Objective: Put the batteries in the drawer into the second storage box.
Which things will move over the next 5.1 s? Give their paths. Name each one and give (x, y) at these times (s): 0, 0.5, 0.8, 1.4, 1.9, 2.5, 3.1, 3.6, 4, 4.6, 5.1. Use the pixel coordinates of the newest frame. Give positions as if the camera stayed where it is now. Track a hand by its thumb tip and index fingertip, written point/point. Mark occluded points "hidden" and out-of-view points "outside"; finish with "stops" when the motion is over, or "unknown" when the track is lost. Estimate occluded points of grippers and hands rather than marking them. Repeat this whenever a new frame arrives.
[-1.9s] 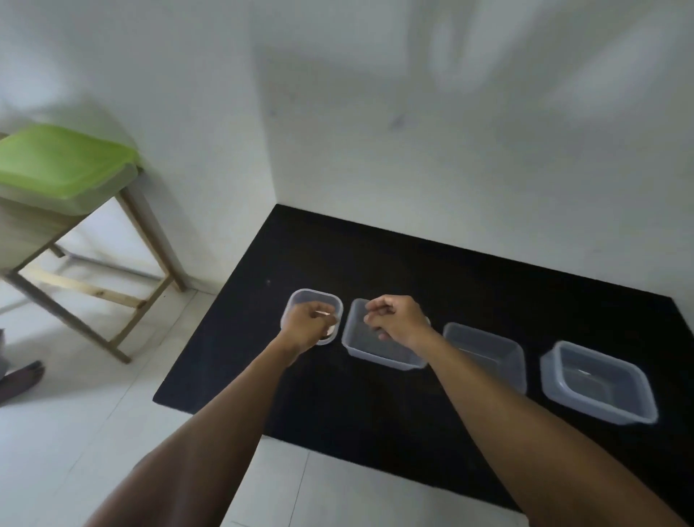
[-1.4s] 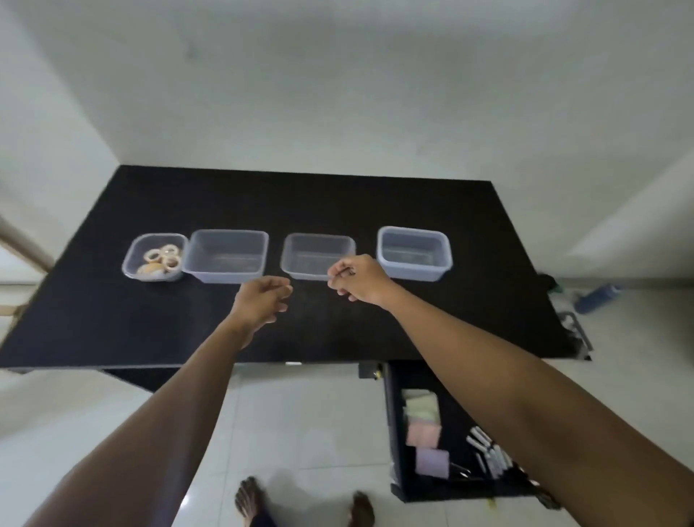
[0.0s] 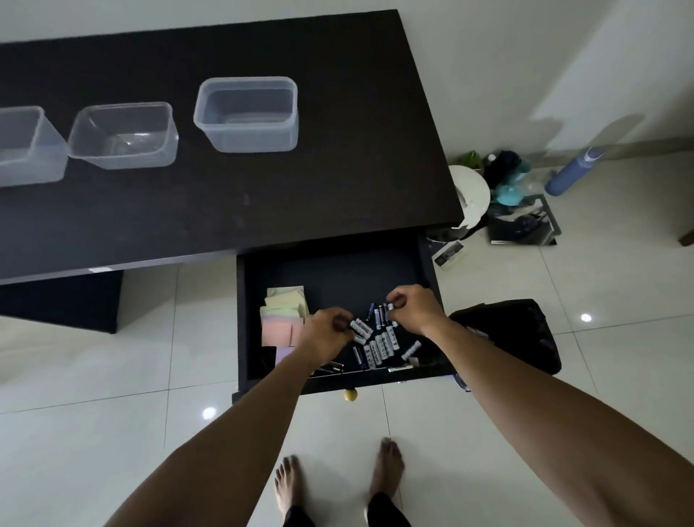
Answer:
bunch of white batteries: (361, 329) (361, 333) (360, 334) (363, 336) (356, 333) (340, 319) (338, 331) (340, 329) (363, 337) stops
bunch of white and blue batteries: (383, 315) (383, 311) (382, 314) (377, 317) (378, 320) (391, 316) (368, 304) (391, 309) (385, 329) (384, 342) (387, 327)
left hand: (351, 335)/(352, 320) (354, 338)/(363, 317) (357, 339)/(361, 318) (358, 338)/(358, 329) (354, 337)/(350, 333) (348, 299)/(350, 316) (339, 308)/(343, 293) (349, 314)/(346, 315) (372, 345)/(368, 332) (368, 357)/(359, 338) (359, 344)/(358, 337)
right hand: (388, 315)/(388, 302) (376, 321)/(385, 298) (380, 325)/(377, 304) (383, 320)/(369, 305) (384, 324)/(374, 313) (371, 296)/(377, 300) (360, 312)/(363, 302) (373, 291)/(376, 300) (374, 328)/(387, 332) (391, 348)/(391, 336) (377, 336)/(381, 327)

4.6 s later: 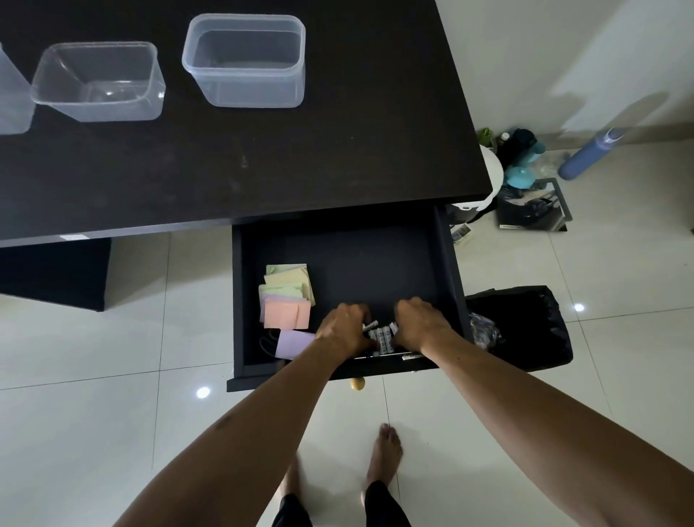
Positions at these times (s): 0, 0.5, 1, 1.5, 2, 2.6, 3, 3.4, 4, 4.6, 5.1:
bunch of white batteries: (369, 327) (367, 324) (353, 313) (351, 319) (354, 312) (305, 289) (85, 262) outside outside outside outside
bunch of white and blue batteries: (395, 327) (399, 311) (410, 303) (408, 298) (398, 300) (390, 294) (215, 225) outside outside outside outside
left hand: (377, 343)/(368, 323) (368, 329)/(366, 322) (356, 303)/(367, 302) (362, 302)/(365, 302) (362, 294)/(370, 291) (316, 281)/(321, 270) (99, 247)/(108, 235) outside outside outside outside
right hand: (403, 334)/(402, 321) (388, 321)/(392, 311) (393, 290)/(386, 295) (397, 286)/(383, 287) (382, 284)/(371, 278) (358, 273)/(354, 276) (172, 223)/(182, 229) outside outside outside outside

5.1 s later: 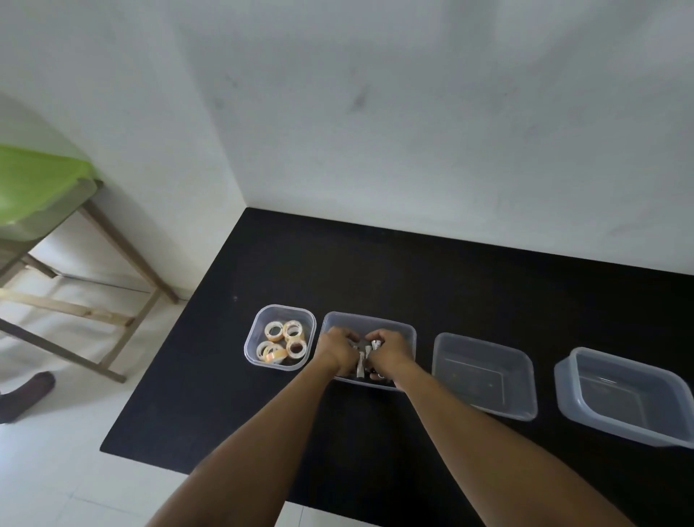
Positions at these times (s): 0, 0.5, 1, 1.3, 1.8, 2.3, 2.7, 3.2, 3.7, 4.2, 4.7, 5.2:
left hand: (355, 353)/(359, 341) (350, 344)/(358, 328) (359, 352)/(359, 329) (379, 377)/(383, 357) outside outside outside outside outside outside outside outside
right hand: (365, 356)/(365, 337) (366, 358)/(364, 334) (384, 356)/(377, 330) (425, 384)/(425, 358) outside outside outside outside outside outside outside outside

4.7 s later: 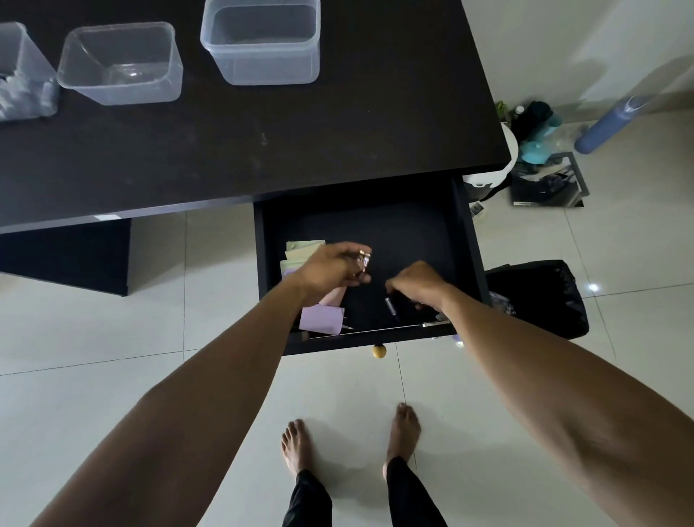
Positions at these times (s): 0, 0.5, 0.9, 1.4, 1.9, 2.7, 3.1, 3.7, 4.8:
bunch of dark batteries: (361, 262) (346, 273) (348, 281) (353, 311) (353, 311) (354, 311) (350, 290) (354, 288) (157, 245)
small bunch of mixed batteries: (401, 287) (406, 279) (411, 271) (427, 276) hidden hidden hidden (414, 282) (257, 231)
left hand: (359, 267)/(370, 255) (352, 262)/(359, 264) (352, 265)/(358, 280) (348, 314)/(343, 303) (344, 308)/(344, 300) (355, 304)/(341, 296) (366, 285)/(354, 303) (357, 273)/(368, 279) (150, 243)/(163, 223)
right hand: (387, 290)/(395, 294) (384, 313)/(387, 301) (395, 264)/(393, 270) (386, 251)/(401, 272) (436, 311)/(437, 291) (439, 299)/(433, 290) (431, 303)/(432, 297) (405, 279)/(394, 280) (201, 219)/(204, 215)

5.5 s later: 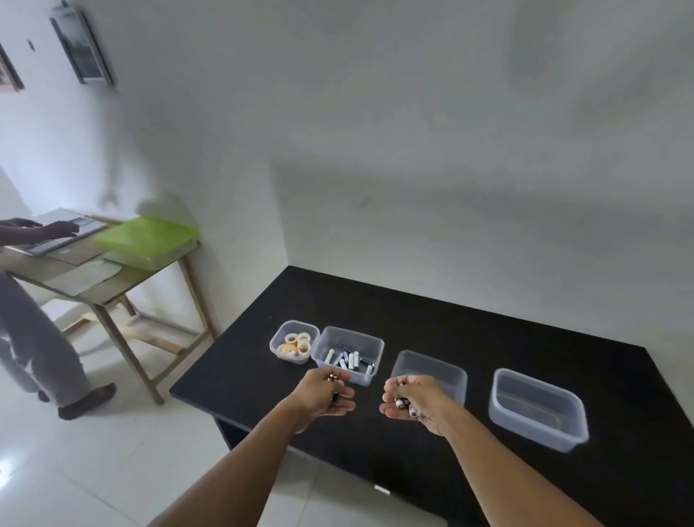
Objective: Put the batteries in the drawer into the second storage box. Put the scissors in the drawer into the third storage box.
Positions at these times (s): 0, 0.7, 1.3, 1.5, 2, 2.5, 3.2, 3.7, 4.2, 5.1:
bunch of dark batteries: (334, 387) (331, 333) (343, 349) (345, 351) (342, 348) hidden hidden hidden hidden hidden
small bunch of mixed batteries: (407, 405) (355, 344) (352, 354) (352, 355) (351, 353) hidden hidden hidden hidden hidden
left hand: (340, 389)/(349, 381) (331, 339)/(339, 336) (338, 351)/(345, 351) (341, 352)/(345, 348) (339, 349)/(347, 345) (355, 344)/(354, 343) (474, 494)/(470, 489) outside outside outside
right hand: (388, 391)/(386, 391) (348, 342)/(350, 339) (351, 354)/(347, 349) (352, 357)/(351, 349) (355, 352)/(349, 347) (372, 348)/(370, 344) (518, 482)/(517, 478) outside outside outside

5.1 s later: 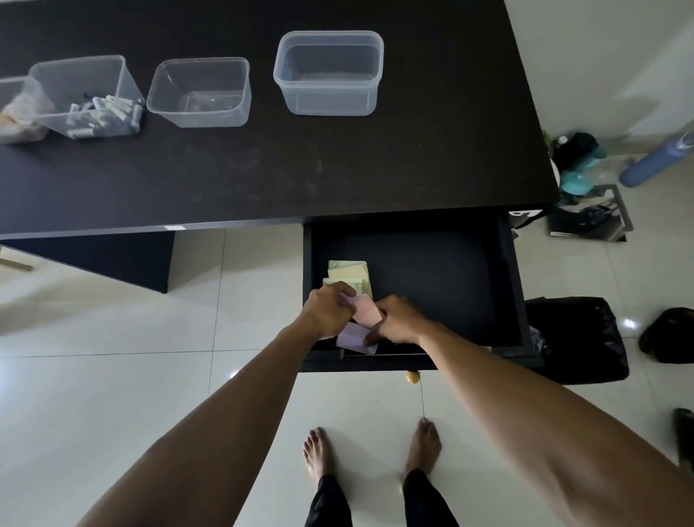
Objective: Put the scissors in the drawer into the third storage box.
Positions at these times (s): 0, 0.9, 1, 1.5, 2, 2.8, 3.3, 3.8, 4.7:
pink sticky note pad: (367, 311) (434, 269) stops
purple sticky note pad: (357, 338) (419, 299) stops
black-handled scissors: hidden hidden hidden (359, 336) (387, 290) (359, 266) (355, 267) (355, 273) (198, 237)
black-handled scissors: hidden (359, 339) (359, 339) (359, 339) (359, 339) (359, 339) (347, 334) (335, 317) (294, 251)
left hand: (348, 305)/(354, 294) (344, 339)/(351, 324) (343, 337)/(350, 323) (346, 326)/(357, 309) (377, 297)/(378, 290) (348, 273)/(358, 262) (348, 284)/(363, 265) (351, 290)/(360, 271) (198, 271)/(212, 241)
right hand: (365, 346)/(367, 326) (434, 277)/(451, 241) (435, 278)/(451, 244) (441, 286)/(451, 260) (439, 294)/(439, 286) (370, 329)/(372, 319) (358, 330)/(357, 323) (384, 315)/(384, 305) (299, 247)/(291, 232)

